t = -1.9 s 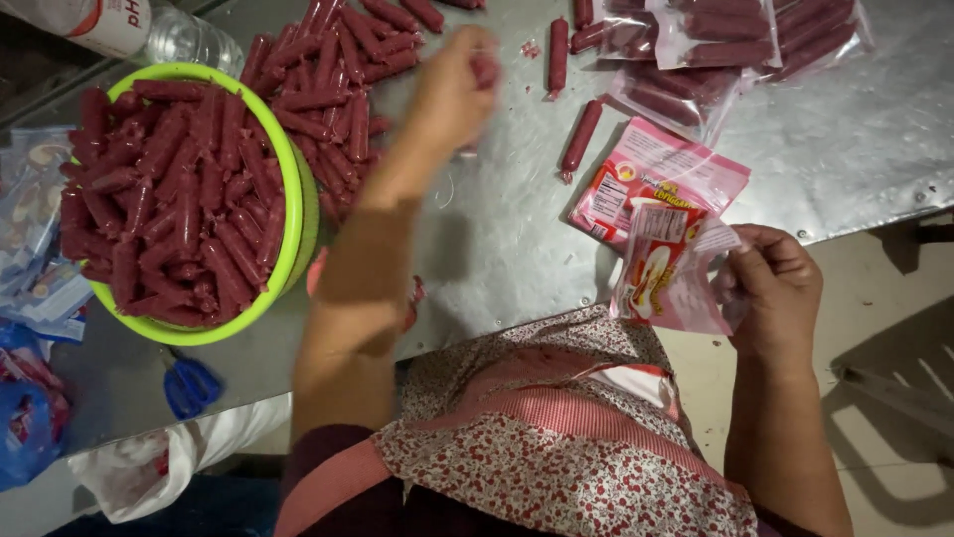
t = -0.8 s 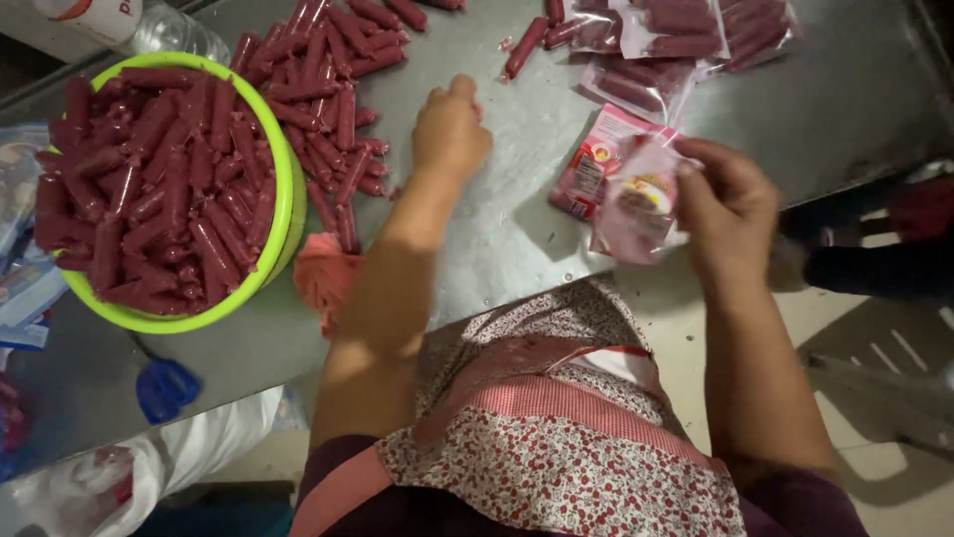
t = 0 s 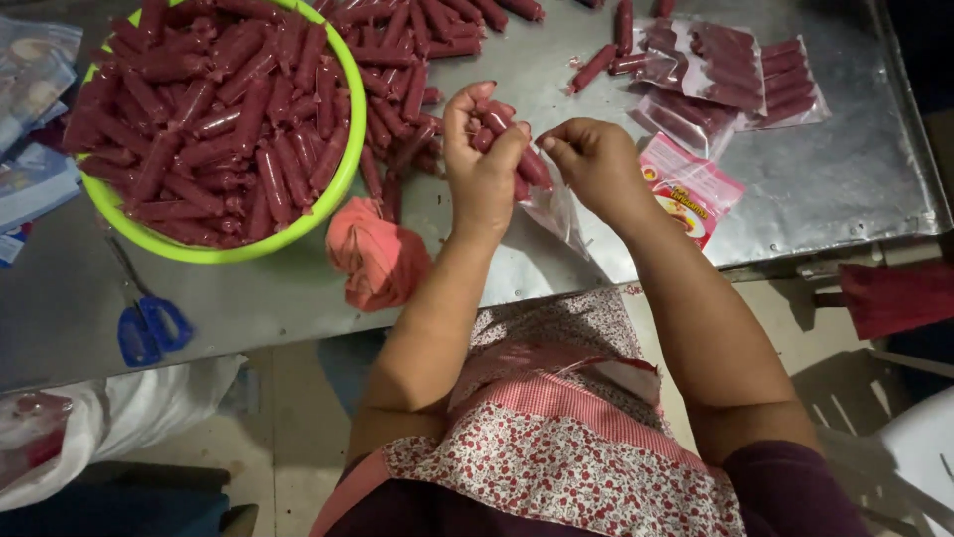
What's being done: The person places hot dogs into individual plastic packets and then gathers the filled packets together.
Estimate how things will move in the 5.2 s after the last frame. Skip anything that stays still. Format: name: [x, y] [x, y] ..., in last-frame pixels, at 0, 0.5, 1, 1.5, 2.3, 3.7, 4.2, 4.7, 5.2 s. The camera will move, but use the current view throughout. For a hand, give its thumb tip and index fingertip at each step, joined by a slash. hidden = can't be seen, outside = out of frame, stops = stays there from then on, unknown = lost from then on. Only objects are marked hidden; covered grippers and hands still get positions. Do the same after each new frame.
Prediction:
pink printed plastic packet: [549, 206] [543, 218] [535, 221] [548, 172] [553, 171] [518, 214] [530, 212] [518, 218] [504, 241]
bunch of red hot dogs: [510, 149] [517, 132] [534, 145] [545, 174] [551, 194] [510, 237] [525, 234] [516, 243] [505, 261]
left hand: [521, 131]/[493, 92] [545, 139]/[523, 101] [555, 140]/[539, 118] [531, 148]/[541, 132] [524, 187]/[527, 171] [495, 245]/[482, 193] [495, 242]/[476, 192] [479, 239]/[472, 211] [482, 276]/[477, 246]
right hand: [544, 141]/[541, 152] [545, 145]/[553, 172] [536, 153]/[531, 159] [556, 125]/[546, 127] [607, 126]/[644, 82] [538, 229]/[513, 213] [557, 207]/[515, 216] [549, 209]/[510, 218] [535, 219]/[493, 240]

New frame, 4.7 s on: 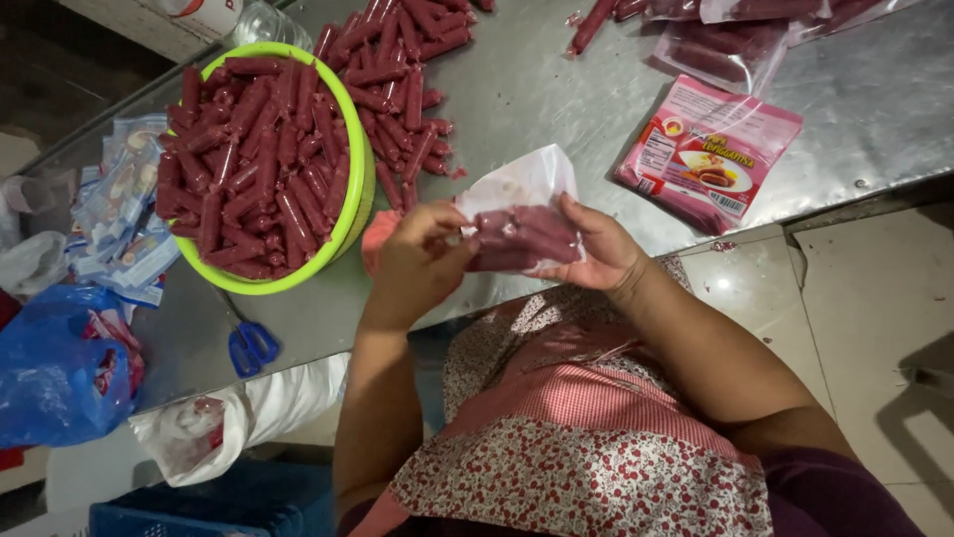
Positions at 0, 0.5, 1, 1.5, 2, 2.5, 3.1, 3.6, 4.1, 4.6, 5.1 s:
pink printed plastic packet: [520, 213] [516, 236] [509, 209] [511, 205] [492, 207] [499, 216] [503, 222] [500, 217] [501, 225] [507, 238] [515, 231]
bunch of red hot dogs: [522, 239] [520, 257] [514, 225] [516, 222] [498, 227] [504, 233] [507, 237] [503, 234] [502, 240] [509, 251] [495, 257]
left hand: [479, 243]/[467, 216] [491, 278]/[484, 247] [490, 227]/[485, 190] [495, 224]/[491, 197] [470, 236]/[459, 211] [480, 242]/[483, 234] [488, 247]/[486, 256] [491, 255]/[486, 254] [485, 258]/[490, 252] [475, 281]/[473, 284] [449, 276]/[448, 275]
right hand: [556, 195]/[516, 213] [549, 206]/[509, 235] [538, 186]/[506, 201] [534, 191]/[503, 197] [533, 182]/[501, 190] [529, 213]/[507, 198] [532, 210]/[512, 197] [531, 214]/[515, 202] [526, 216]/[505, 198] [533, 210]/[523, 209] [541, 198]/[527, 214]

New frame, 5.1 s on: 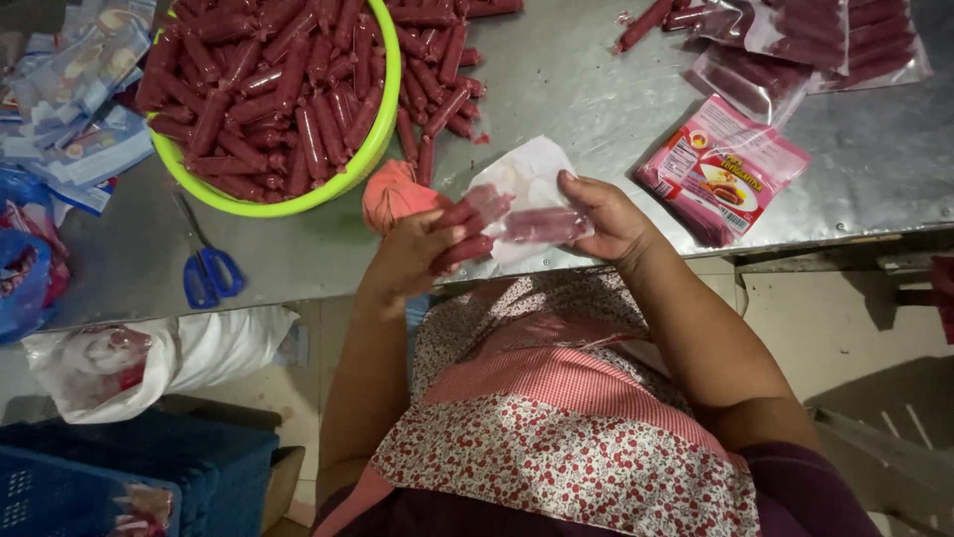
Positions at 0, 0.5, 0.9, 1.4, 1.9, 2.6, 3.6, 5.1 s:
pink printed plastic packet: [525, 204] [537, 220] [541, 215] [536, 202] [548, 197] [805, 35] [822, 87] [822, 87]
pink printed plastic packet: hidden hidden hidden hidden hidden hidden [717, 161] [808, 126]
bunch of red hot dogs: [499, 227] [536, 222] [540, 219] [536, 208] [548, 201] [797, 43] [816, 109] [816, 109]
left hand: [466, 228]/[463, 229] [503, 230]/[501, 182] [510, 214]/[513, 186] [518, 201]/[484, 169] [547, 160]/[545, 156] outside [685, 146]/[669, 114] [671, 154]/[659, 127]
right hand: [560, 176]/[542, 190] [573, 198]/[525, 196] [549, 203]/[532, 186] [580, 167]/[528, 172] [599, 161]/[537, 164] [586, 169]/[518, 173] [753, 168]/[778, 183] [907, 146]/[897, 158]

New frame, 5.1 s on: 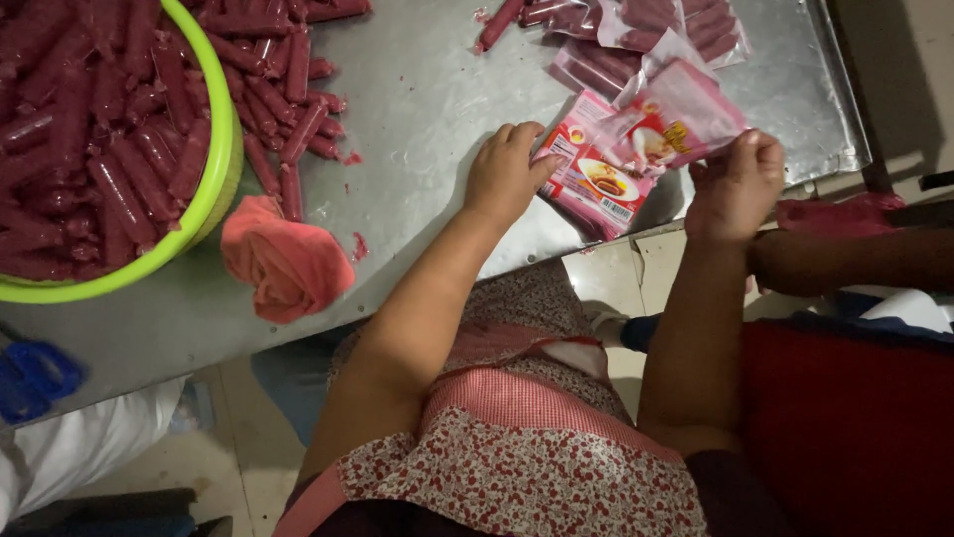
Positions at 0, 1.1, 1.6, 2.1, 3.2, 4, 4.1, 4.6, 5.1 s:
pink printed plastic packet: [671, 119] [484, 246] [498, 221] [480, 238] [459, 157] [456, 193] [451, 190] [454, 189] [464, 195]
bunch of red hot dogs: hidden hidden hidden [296, 84] [344, 157] [407, 178] [404, 179] [445, 185] [440, 188]
left hand: [557, 159]/[540, 132] [456, 236]/[419, 187] [477, 239]/[468, 217] [333, 132]/[334, 108] [336, 132]/[335, 109] [405, 152]/[387, 131] [417, 153]/[395, 131] [435, 140]/[413, 121] [441, 146]/[436, 131]
right hand: [752, 132]/[746, 144] [503, 241]/[507, 238] [528, 194]/[533, 187] [505, 207]/[505, 184] [460, 114]/[446, 96] [434, 126]/[421, 122] [430, 129]/[418, 130] [429, 129]/[418, 135] [442, 126]/[439, 144]

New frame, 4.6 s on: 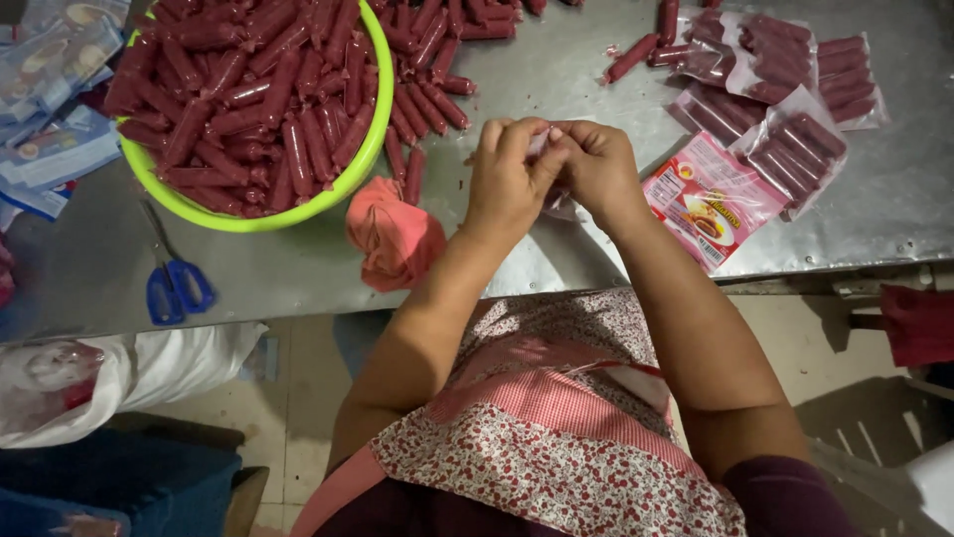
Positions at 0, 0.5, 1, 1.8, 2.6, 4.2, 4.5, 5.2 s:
pink printed plastic packet: [560, 191] [570, 197] [543, 180] [563, 193] [560, 201] [807, 132] [802, 135] [851, 166]
bunch of red hot dogs: [553, 186] [550, 187] [547, 187] [567, 197] [563, 211] [807, 135] [805, 138] [853, 168]
orange-pink cloth: [394, 234] [394, 234] [394, 234] [394, 234] [394, 234] [433, 242] [412, 228] [417, 232]
left hand: [557, 143]/[540, 124] [565, 147]/[561, 134] [528, 178]/[537, 178] [531, 205]/[543, 149] [544, 198]/[534, 177] [406, 185]/[405, 151] [386, 206]/[380, 183] [398, 209]/[401, 198]
right hand: [549, 135]/[537, 139] [561, 133]/[554, 149] [602, 159]/[611, 103] [569, 207]/[563, 180] [576, 189]/[565, 189] [833, 130]/[833, 112] [817, 166]/[810, 160] [772, 212]/[784, 194]

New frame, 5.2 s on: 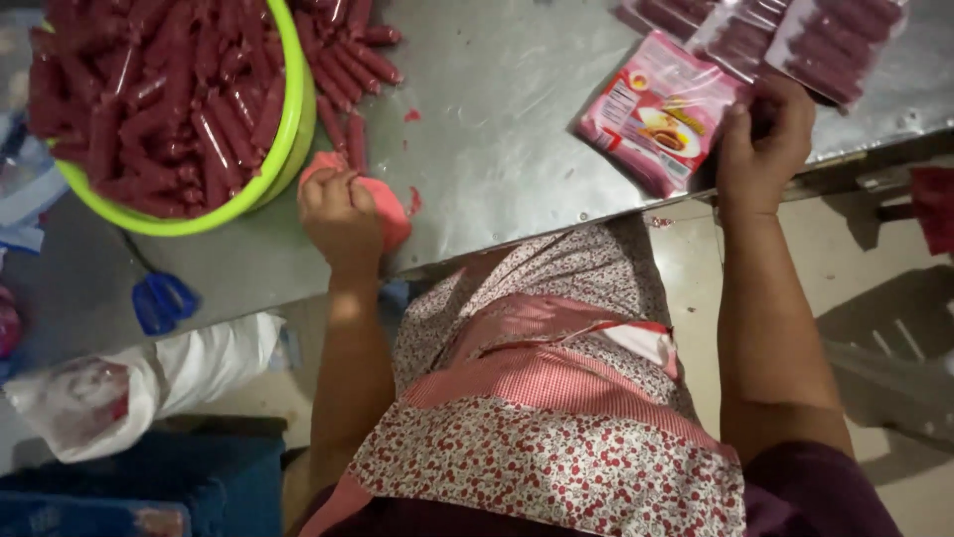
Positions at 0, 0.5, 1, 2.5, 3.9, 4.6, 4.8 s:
pink printed plastic packet: [660, 113] [660, 113] [671, 105] [532, 124] [543, 226] [550, 226] [557, 228]
orange-pink cloth: [370, 204] [372, 205] [371, 209] [344, 205] stops
left hand: [350, 185]/[351, 172] [351, 189]/[352, 177] [351, 189]/[353, 180] [544, 146]/[537, 134] outside unknown
right hand: [746, 109]/[756, 85] [698, 83]/[723, 79] [753, 64]/[742, 62] [561, 131]/[570, 135] [577, 195]/[565, 200] stops

